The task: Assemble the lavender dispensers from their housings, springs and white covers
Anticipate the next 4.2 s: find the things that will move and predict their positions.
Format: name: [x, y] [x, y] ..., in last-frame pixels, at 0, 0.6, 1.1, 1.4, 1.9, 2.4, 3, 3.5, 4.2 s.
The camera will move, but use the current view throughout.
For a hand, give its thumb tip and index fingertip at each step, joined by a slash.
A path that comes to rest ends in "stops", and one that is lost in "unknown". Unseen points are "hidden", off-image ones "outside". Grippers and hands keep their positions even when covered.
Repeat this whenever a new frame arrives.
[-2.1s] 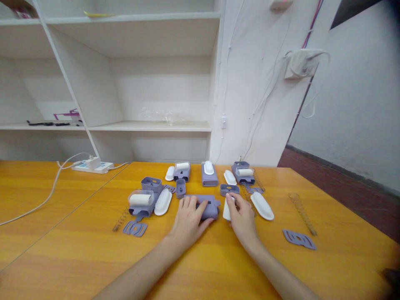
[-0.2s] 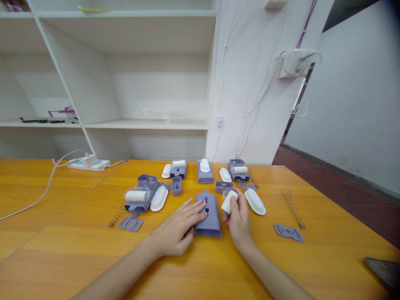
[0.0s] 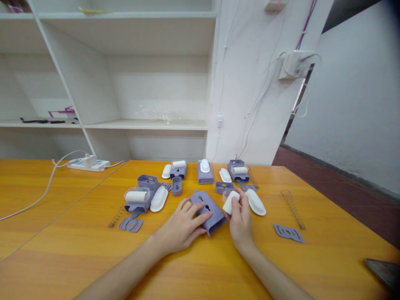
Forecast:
lavender dispenser housing: [208, 212] [204, 206] [198, 201] [197, 204] [198, 203] [198, 202] [200, 206] [199, 205] [196, 202]
white roller: [231, 203] [226, 203] [216, 207] [218, 205] [215, 205] [213, 204] [215, 207] [215, 207] [210, 199]
left hand: [204, 231]/[214, 214] [215, 225]/[207, 205] [211, 220]/[201, 192] [209, 219]/[201, 198] [209, 219]/[206, 193] [206, 215]/[205, 192] [208, 218]/[207, 195] [207, 218]/[206, 194] [208, 215]/[200, 191]
right hand: [237, 198]/[236, 189] [229, 197]/[230, 192] [216, 200]/[216, 196] [220, 198]/[221, 195] [215, 199]/[214, 192] [205, 210]/[211, 193] [205, 221]/[213, 202] [206, 222]/[212, 197] [228, 201]/[229, 189]

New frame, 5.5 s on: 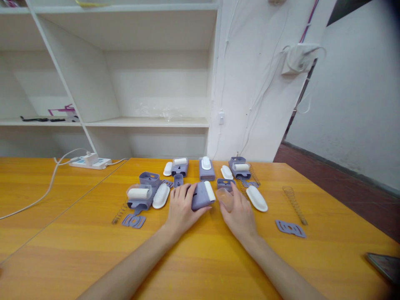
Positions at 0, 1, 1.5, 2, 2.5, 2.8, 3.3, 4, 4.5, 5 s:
lavender dispenser housing: [197, 197] [199, 201] [203, 204] [205, 206] [207, 203] [212, 194] [213, 195] [211, 211] [201, 201] [202, 201]
white roller: [210, 192] [215, 199] [219, 204] [219, 206] [225, 200] [231, 204] [233, 195] [217, 190] [202, 184] [202, 184]
clear plastic cap: [224, 198] [222, 202] [221, 205] [222, 206] [227, 200] [232, 204] [234, 196] [218, 189] [202, 183] [202, 183]
left hand: [208, 207]/[197, 184] [210, 214]/[202, 189] [213, 220]/[207, 193] [213, 222]/[209, 195] [215, 219]/[209, 193] [210, 210]/[199, 184] [206, 208]/[202, 197] [212, 235]/[214, 205] [212, 219]/[200, 194] [212, 218]/[201, 195]
right hand: [225, 200]/[232, 183] [222, 197]/[227, 184] [223, 194]/[220, 186] [219, 197]/[216, 188] [216, 196]/[219, 189] [230, 191]/[227, 189] [229, 192]/[232, 191] [227, 192]/[224, 190] [251, 197]/[250, 185] [255, 192]/[259, 183]

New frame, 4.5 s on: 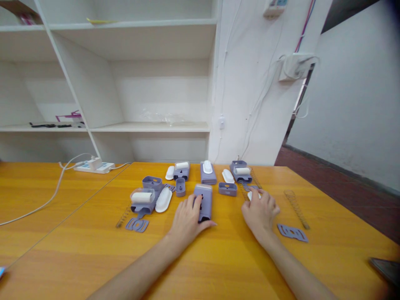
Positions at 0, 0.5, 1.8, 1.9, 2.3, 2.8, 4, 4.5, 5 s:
lavender dispenser housing: [203, 205] [204, 205] [210, 208] [211, 210] [211, 213] [209, 213] [214, 212] [209, 206] [208, 204]
white oval cover: [255, 197] [258, 194] [211, 202] [212, 204] [210, 207] [208, 207] [212, 203] [208, 198] [207, 197]
left hand: [214, 223]/[203, 198] [214, 221]/[203, 199] [206, 220]/[211, 206] [204, 220]/[210, 205] [212, 224]/[208, 194] [212, 222]/[206, 191] [216, 231]/[210, 192] [198, 217]/[213, 198] [205, 218]/[214, 198]
right hand: [252, 200]/[251, 189] [256, 196]/[260, 187] [216, 215]/[213, 195] [217, 215]/[215, 194] [219, 214]/[216, 194] [219, 225]/[213, 198] [229, 217]/[221, 196] [235, 205]/[230, 194] [240, 204]/[242, 202]

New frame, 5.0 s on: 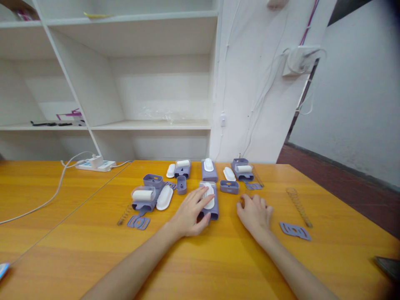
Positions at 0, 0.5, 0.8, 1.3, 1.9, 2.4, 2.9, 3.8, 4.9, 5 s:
metal coil spring: [245, 193] [243, 191] [245, 189] [241, 196] [238, 203] [237, 203] [237, 204] [237, 204] [197, 182] [194, 177]
lavender slotted plate: [295, 231] [295, 231] [295, 231] [295, 231] [272, 217] [272, 219] [275, 221] stops
left hand: [206, 216]/[215, 196] [212, 217]/[215, 195] [212, 216]/[214, 194] [212, 215]/[214, 194] [213, 215]/[214, 194] [213, 215]/[214, 194] [212, 215]/[213, 194] [213, 214]/[214, 194] [194, 187]/[191, 188] [192, 184]/[189, 186]
right hand: [242, 202]/[244, 200] [243, 198]/[234, 186] [236, 201]/[237, 184] [238, 198]/[237, 192] [240, 206]/[241, 208] [238, 207]/[241, 209] [241, 208]/[243, 210] [241, 209]/[242, 210] [253, 194]/[257, 178] [263, 192]/[269, 180]

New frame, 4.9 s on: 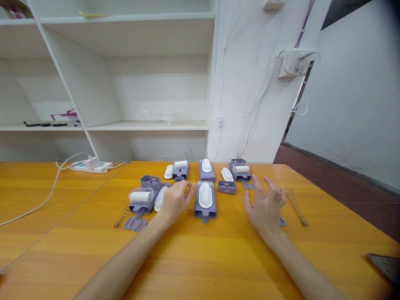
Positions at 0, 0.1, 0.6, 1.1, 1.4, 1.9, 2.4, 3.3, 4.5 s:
metal coil spring: [195, 182] [192, 178] [192, 173] [192, 172] [193, 172] [194, 176] stops
metal coil spring: [296, 207] [296, 207] [295, 204] [292, 202] [290, 188] [276, 185] [269, 191] [253, 204] [232, 222]
lavender slotted plate: [283, 222] [283, 222] [283, 222] [283, 222] [283, 222] [283, 222] [283, 222] hidden [208, 199]
left hand: [192, 187]/[189, 188] [190, 185]/[187, 186] [189, 183]/[191, 182] [188, 182]/[189, 183] [193, 183]/[189, 183] [203, 191]/[196, 194] [229, 226]/[221, 226] [225, 235]/[230, 227] [203, 203]/[206, 198]
right hand: [250, 194]/[254, 178] [260, 192]/[266, 180] [269, 198]/[274, 200] [273, 201]/[278, 205] [277, 197]/[278, 188] [269, 190]/[277, 180] unknown

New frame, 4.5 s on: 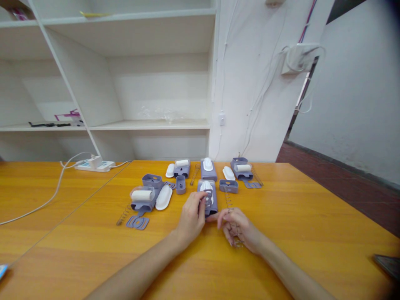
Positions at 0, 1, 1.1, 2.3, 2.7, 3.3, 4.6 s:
lavender dispenser housing: [208, 201] [216, 191] stops
clear plastic cap: [207, 181] [199, 187] stops
white oval cover: [207, 190] [216, 184] stops
metal coil spring: [233, 222] [234, 208] [234, 207] [240, 204] [239, 208] [238, 208] [228, 207]
lavender slotted plate: [208, 198] [205, 198] [205, 199] [213, 205] [212, 205] [212, 207] [211, 209]
left hand: [204, 202]/[207, 197] [203, 196]/[204, 186] [202, 196]/[203, 186] [216, 205]/[216, 194] [211, 199]/[212, 193] [213, 202]/[213, 192] [214, 207]/[214, 194]

